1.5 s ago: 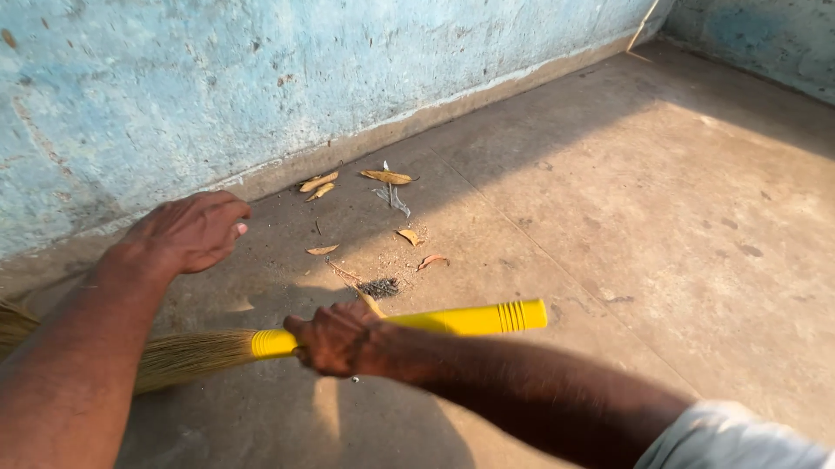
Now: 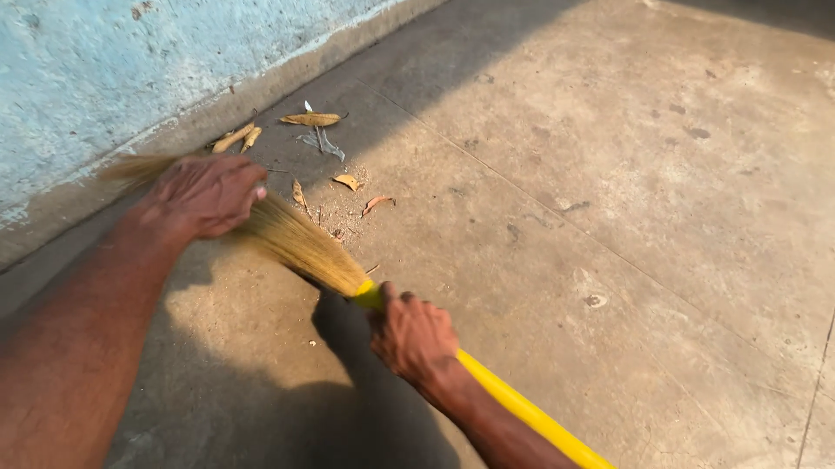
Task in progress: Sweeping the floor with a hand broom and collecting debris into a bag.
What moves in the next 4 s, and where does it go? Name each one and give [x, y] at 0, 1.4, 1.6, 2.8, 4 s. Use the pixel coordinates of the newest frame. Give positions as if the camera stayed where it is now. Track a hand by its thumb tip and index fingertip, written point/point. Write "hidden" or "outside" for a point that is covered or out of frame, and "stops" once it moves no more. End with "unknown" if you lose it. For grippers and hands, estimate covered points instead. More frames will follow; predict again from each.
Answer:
grass broom with yellow handle: [363, 289] [417, 266] [416, 289] [390, 295] [422, 257]
pile of dry leaves and debris: [326, 176] [341, 164] [363, 170] [429, 149] [429, 149]
left hand: [257, 191]/[246, 188] [303, 159]/[289, 154] [295, 161]/[286, 151] [336, 154]/[328, 141] [366, 149]/[359, 129]
right hand: [364, 336]/[385, 295] [414, 281]/[434, 262] [416, 295]/[445, 293] [387, 307]/[411, 296] [417, 266]/[439, 256]

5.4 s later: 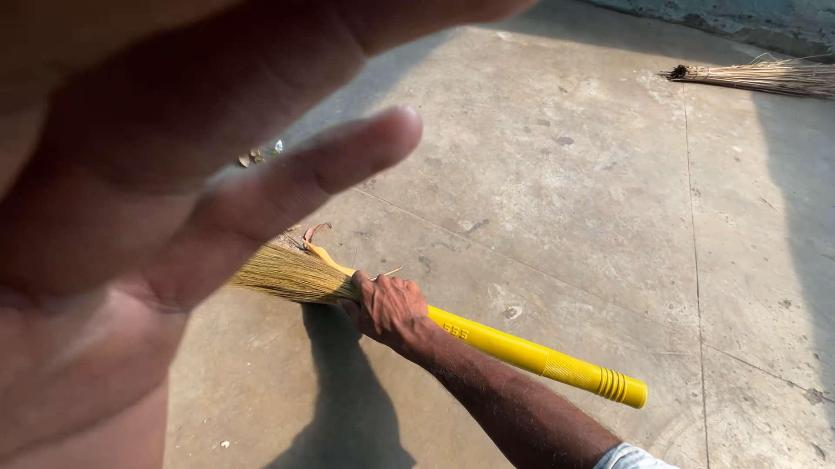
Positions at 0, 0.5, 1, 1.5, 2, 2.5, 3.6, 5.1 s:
grass broom with yellow handle: [355, 289] [347, 286] [345, 294] [340, 317] [380, 314] [332, 331] [389, 290] [449, 365]
pile of dry leaves and debris: [303, 237] [303, 237] [303, 237] [303, 237] [328, 220] [307, 221] [296, 194] [278, 167]
right hand: [344, 307]/[364, 275] [343, 306]/[364, 281] [341, 312]/[357, 287] [335, 331]/[354, 311] [370, 325]/[394, 319] [321, 338]/[351, 329] [383, 297]/[406, 290] [463, 379]/[479, 354]

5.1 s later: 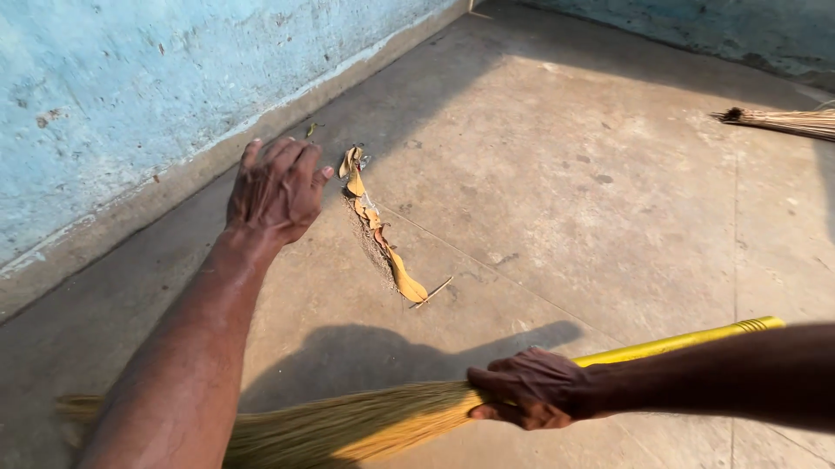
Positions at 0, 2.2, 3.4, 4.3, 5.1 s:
grass broom with yellow handle: [463, 399] outside [315, 402] [372, 401] [402, 265]
left hand: [327, 170]/[317, 154] [192, 165]/[176, 141] [235, 197]/[214, 166] [249, 224]/[233, 197] [248, 225]/[241, 182]
right hand: [475, 416]/[494, 393] outside [327, 419]/[342, 393] [374, 420]/[397, 397] [395, 272]/[415, 263]

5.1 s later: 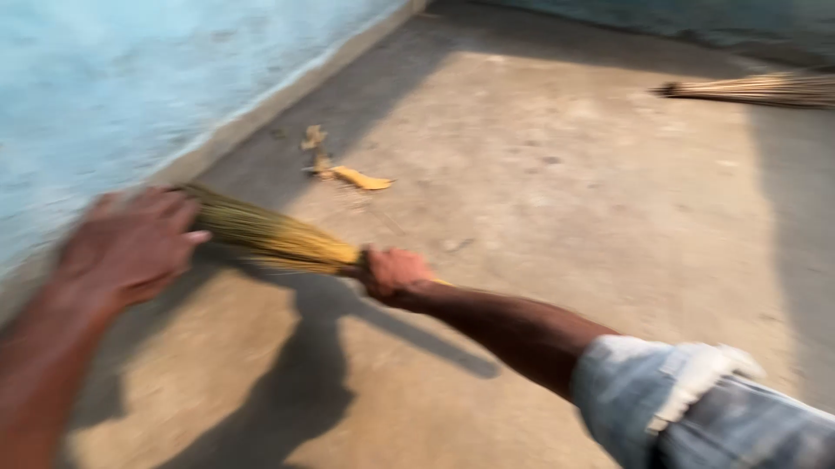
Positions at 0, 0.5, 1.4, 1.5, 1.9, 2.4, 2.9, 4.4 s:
grass broom with yellow handle: [355, 263] [356, 241] [758, 404] [731, 418] [498, 335] [645, 291] [545, 256] [486, 185]
left hand: [193, 238]/[183, 199] [207, 212]/[194, 201] [248, 224]/[240, 211] [255, 228]/[247, 210] [272, 229]/[266, 209] [311, 218]/[301, 196] [326, 224]/[318, 203] [304, 225]/[290, 210]
right hand: [347, 270]/[369, 260] [353, 260]/[372, 244] [721, 390]/[745, 417] [701, 416]/[726, 435] [490, 334]/[509, 340] [634, 285]/[645, 298] [535, 250]/[550, 262] [484, 199]/[489, 186]

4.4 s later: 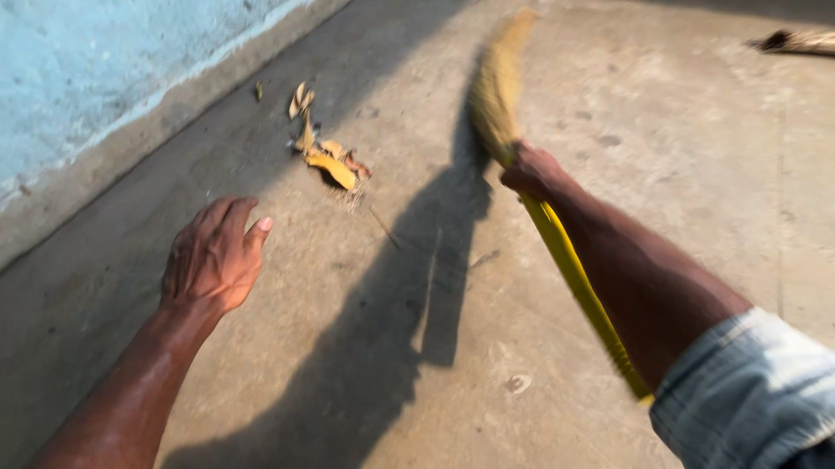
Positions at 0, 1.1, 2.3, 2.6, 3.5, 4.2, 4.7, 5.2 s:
grass broom with yellow handle: [511, 159] [445, 329] [320, 302] [258, 336] [302, 324] [395, 324] [340, 244] [384, 290]
pile of dry leaves and debris: [326, 154] [326, 154] [326, 154] [122, 209] [140, 213] [140, 213] [126, 189] hidden
left hand: [267, 221]/[251, 199] [159, 216]/[137, 182] [43, 234]/[27, 197] [67, 239]/[53, 209] [122, 251]/[120, 211] [46, 209]/[31, 192] [84, 224]/[72, 200] [147, 207]/[133, 172]
right hand: [507, 177]/[515, 160] [447, 354]/[457, 340] [299, 328]/[327, 305] [245, 365]/[270, 330] [295, 345]/[313, 305] [404, 332]/[371, 310] [353, 257]/[343, 236] [391, 316]/[384, 270]

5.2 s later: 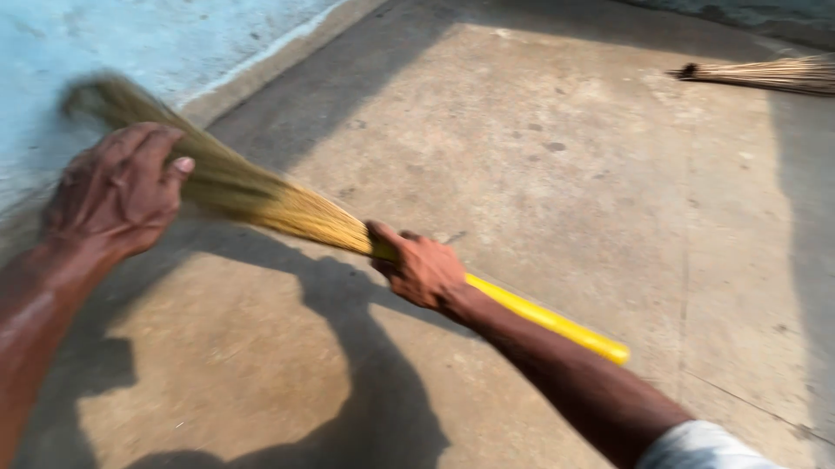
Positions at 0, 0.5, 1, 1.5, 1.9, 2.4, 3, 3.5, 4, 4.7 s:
grass broom with yellow handle: [372, 241] [486, 204] [738, 234] [573, 174] [468, 133] [483, 99] [376, 172] [426, 155] [420, 180] [412, 215]
left hand: [184, 161]/[173, 136] [287, 149]/[281, 119] [357, 142]/[355, 109] [329, 81]/[321, 53] [328, 75]/[313, 63] [311, 96]/[300, 83] [270, 94]/[260, 82] [244, 67]/[237, 54] [259, 67]/[251, 53] [310, 72]/[304, 56]
right hand: [378, 262]/[372, 225] [472, 217]/[493, 197] [716, 245]/[733, 240] [562, 187]/[575, 180] [465, 145]/[477, 128] [483, 112]/[489, 107] [404, 184]/[391, 163] [443, 176]/[432, 151] [433, 200]/[423, 176] [428, 219]/[403, 208]

